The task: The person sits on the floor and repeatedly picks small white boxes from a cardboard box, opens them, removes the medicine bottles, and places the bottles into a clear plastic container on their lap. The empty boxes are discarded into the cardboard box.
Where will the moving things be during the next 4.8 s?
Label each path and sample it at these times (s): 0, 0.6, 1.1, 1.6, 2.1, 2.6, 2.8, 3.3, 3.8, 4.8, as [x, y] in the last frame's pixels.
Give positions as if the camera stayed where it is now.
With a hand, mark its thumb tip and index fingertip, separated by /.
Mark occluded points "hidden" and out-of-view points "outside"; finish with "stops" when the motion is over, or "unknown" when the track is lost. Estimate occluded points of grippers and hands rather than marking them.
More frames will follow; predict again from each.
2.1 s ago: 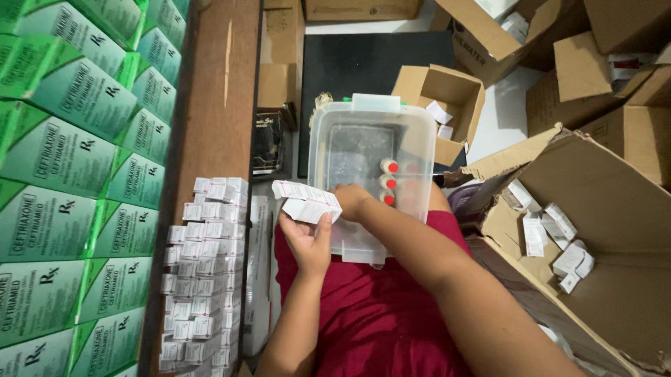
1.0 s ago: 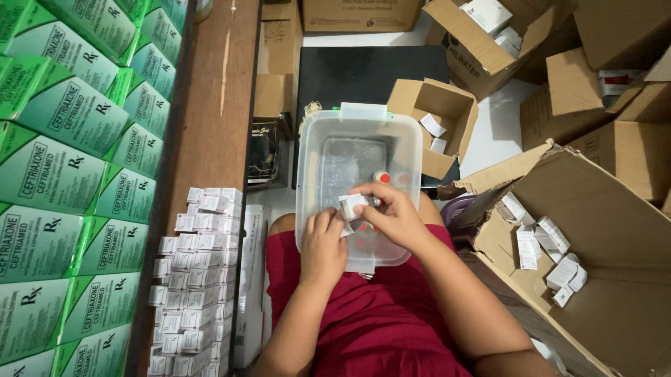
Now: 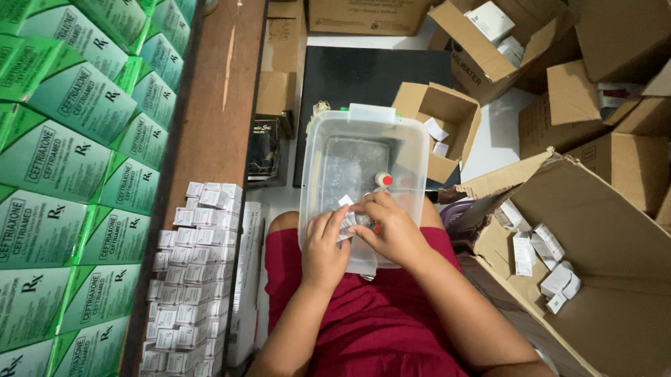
clear plastic container: [364, 188] [364, 188] [364, 188] [364, 188] [344, 197] [350, 184] [348, 192] [350, 193] [345, 202] [356, 196]
small white medicine box: [350, 219] [343, 225] [348, 220] [342, 221] [254, 263] [171, 299] [171, 238] [178, 198] [163, 203] hidden
left hand: [344, 236]/[345, 206] [344, 236]/[330, 201] [356, 233]/[342, 210] [350, 236]/[337, 208] [288, 261]/[249, 261] [197, 286]/[162, 285] [199, 237]/[168, 228] [185, 196]/[160, 197] [203, 205]/[187, 202] [388, 244]/[388, 232]
right hand: [352, 231]/[353, 208] [344, 251]/[347, 205] [356, 227]/[357, 207] [348, 235]/[350, 225] [365, 221]/[369, 206] [365, 217]/[366, 208] [362, 226]/[361, 214] [360, 232]/[360, 223] [361, 240]/[359, 226] [504, 277]/[525, 259]

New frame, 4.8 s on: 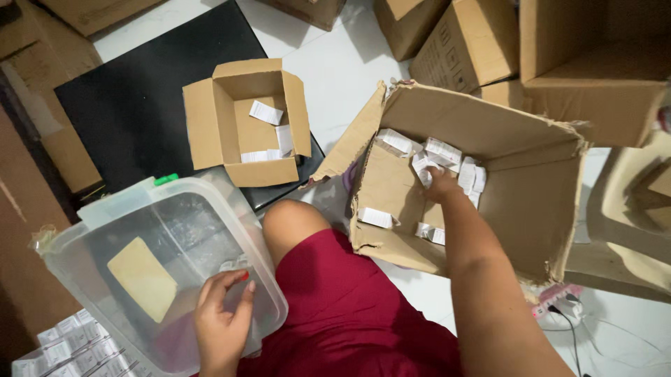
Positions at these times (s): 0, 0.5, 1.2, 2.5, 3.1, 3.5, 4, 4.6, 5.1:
clear plastic container: [168, 278] [159, 273] [167, 276] [178, 267] stops
small white medicine box: [424, 171] [410, 181] [283, 276] [240, 340] [221, 349] [222, 340] [200, 326] [180, 305] [162, 324]
red-capped glass vial: [225, 271] [225, 271] [225, 271] [225, 271] [225, 271] [225, 271] [225, 271] [225, 271] [218, 284]
left hand: [249, 286]/[241, 275] [246, 282]/[237, 271] [262, 331]/[220, 266] [252, 352]/[229, 347] [243, 348]/[196, 338] [244, 343]/[208, 331] [176, 309]/[178, 282] [159, 313]/[165, 282] [175, 321]/[166, 301]
right hand: [415, 194]/[426, 165] [411, 190]/[416, 169] [307, 290]/[299, 257] [263, 318]/[249, 317] [241, 346]/[225, 343] [238, 328]/[232, 325] [232, 337]/[208, 294] [239, 279]/[219, 278] [218, 277]/[212, 273]

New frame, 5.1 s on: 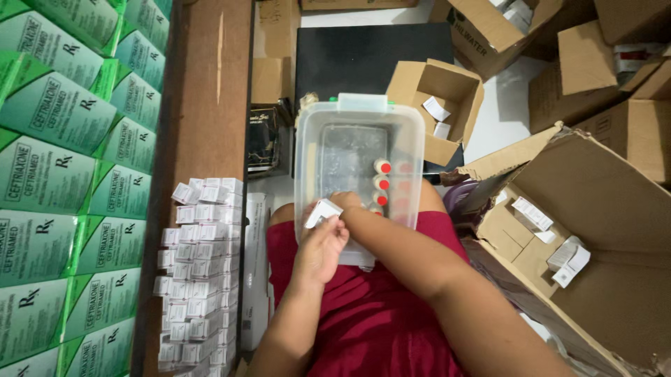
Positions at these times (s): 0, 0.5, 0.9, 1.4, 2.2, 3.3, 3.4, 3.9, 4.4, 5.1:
small white medicine box: [323, 214] [334, 210] [337, 213] [341, 207] [344, 235] [354, 208] [354, 207] [356, 204] [349, 209] [345, 214]
red-capped glass vial: [369, 214] [378, 214] [354, 213] [350, 206] [347, 232] [356, 211] [358, 210] [361, 213] [356, 214] [348, 217]
folded white paper leaflet: [435, 108] [435, 108] [435, 108] [435, 108] hidden hidden [362, 189] [356, 189] [356, 194] [344, 207]
left hand: [328, 219]/[323, 203] [321, 214]/[326, 194] [328, 217]/[331, 196] [329, 207]/[334, 191] [329, 232]/[340, 218] [337, 210]/[347, 200] [340, 208]/[348, 200] [346, 211]/[350, 202] [349, 216]/[349, 203] [337, 210]/[345, 200]
right hand: [333, 218]/[328, 214] [403, 212]/[372, 202] [373, 210]/[351, 194] [349, 216]/[350, 202] [447, 104]/[449, 102] [369, 206]/[364, 203] [369, 207]/[365, 202] [367, 208]/[367, 206] [367, 211]/[367, 204] [354, 225]/[355, 206]

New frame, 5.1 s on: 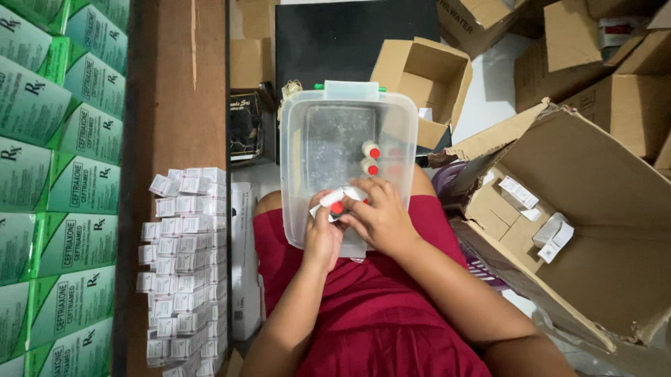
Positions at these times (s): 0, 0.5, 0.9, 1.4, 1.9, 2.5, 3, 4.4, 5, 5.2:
clear plastic container: [348, 168] [348, 168] [348, 168] [348, 168] [348, 168] [336, 146] [335, 150] [337, 159] [327, 166] [330, 169]
small white medicine box: [333, 205] [338, 206] [347, 202] [340, 204] [342, 211] [257, 229] hidden hidden hidden hidden
small white medicine box: hidden hidden hidden hidden hidden hidden hidden [510, 166] [483, 180] [485, 183]
left hand: [325, 201]/[332, 190] [326, 204]/[341, 184] [338, 204]/[344, 187] [336, 200]/[345, 188] [345, 226]/[326, 192] [255, 240]/[227, 227] [132, 320]/[115, 315] [385, 197]/[384, 187] [371, 206]/[370, 194] [371, 206]/[370, 196]
right hand: [343, 217]/[343, 197] [358, 199]/[356, 186] [362, 212]/[352, 200] [345, 223]/[343, 209] [352, 211]/[344, 203] [349, 207]/[345, 205] [351, 211]/[348, 209] [535, 176]/[538, 169] [479, 185]/[483, 175] [501, 184]/[502, 179]

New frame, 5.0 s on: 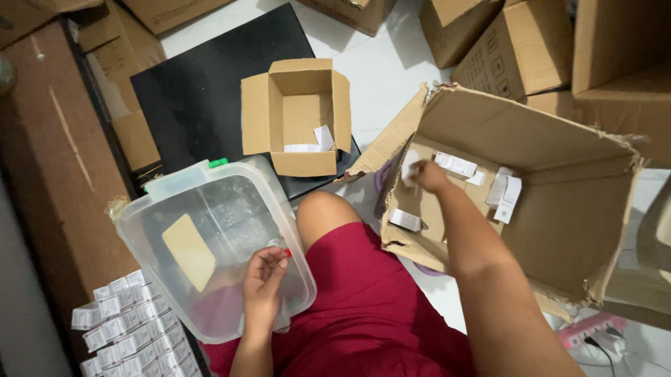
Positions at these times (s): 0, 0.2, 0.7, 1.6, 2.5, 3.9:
small white medicine box: [405, 220] [405, 220] [406, 219] [198, 306] [197, 301] [180, 310]
left hand: [284, 264]/[279, 252] [283, 265]/[279, 254] [277, 265]/[272, 255] [265, 296]/[224, 264] [217, 272]/[232, 254] [224, 286]/[225, 258]
right hand: [406, 177]/[409, 164] [425, 171]/[425, 163] [404, 225]/[405, 216] [251, 297]/[252, 258] [249, 307]/[241, 276] [251, 292]/[251, 280]

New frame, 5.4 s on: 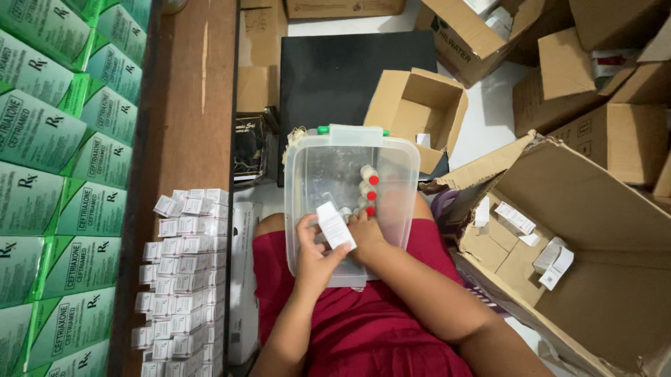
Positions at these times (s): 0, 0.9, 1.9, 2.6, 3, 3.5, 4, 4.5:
small white medicine box: [334, 225] [343, 220] [350, 224] [345, 225] [353, 224] [348, 228] [351, 233] [350, 236]
red-capped glass vial: hidden [361, 197] [355, 224] [347, 228] [358, 227] [358, 230] [359, 236] [359, 238]
folded white paper leaflet: [423, 140] [423, 140] [423, 140] [416, 128] [401, 179] [358, 210] [358, 212] [355, 218]
left hand: [347, 246]/[317, 215] [331, 239]/[338, 207] [347, 239]/[339, 212] [345, 244]/[334, 219] [349, 242]/[339, 216] [345, 244]/[337, 222] [344, 247]/[340, 225] [348, 246]/[335, 230]
right hand: [344, 242]/[348, 222] [368, 209]/[374, 195] [428, 160]/[426, 160] [424, 119]/[427, 119] [412, 179]/[414, 172] [363, 221]/[364, 213] [368, 229]/[362, 222] [371, 227]/[356, 223]

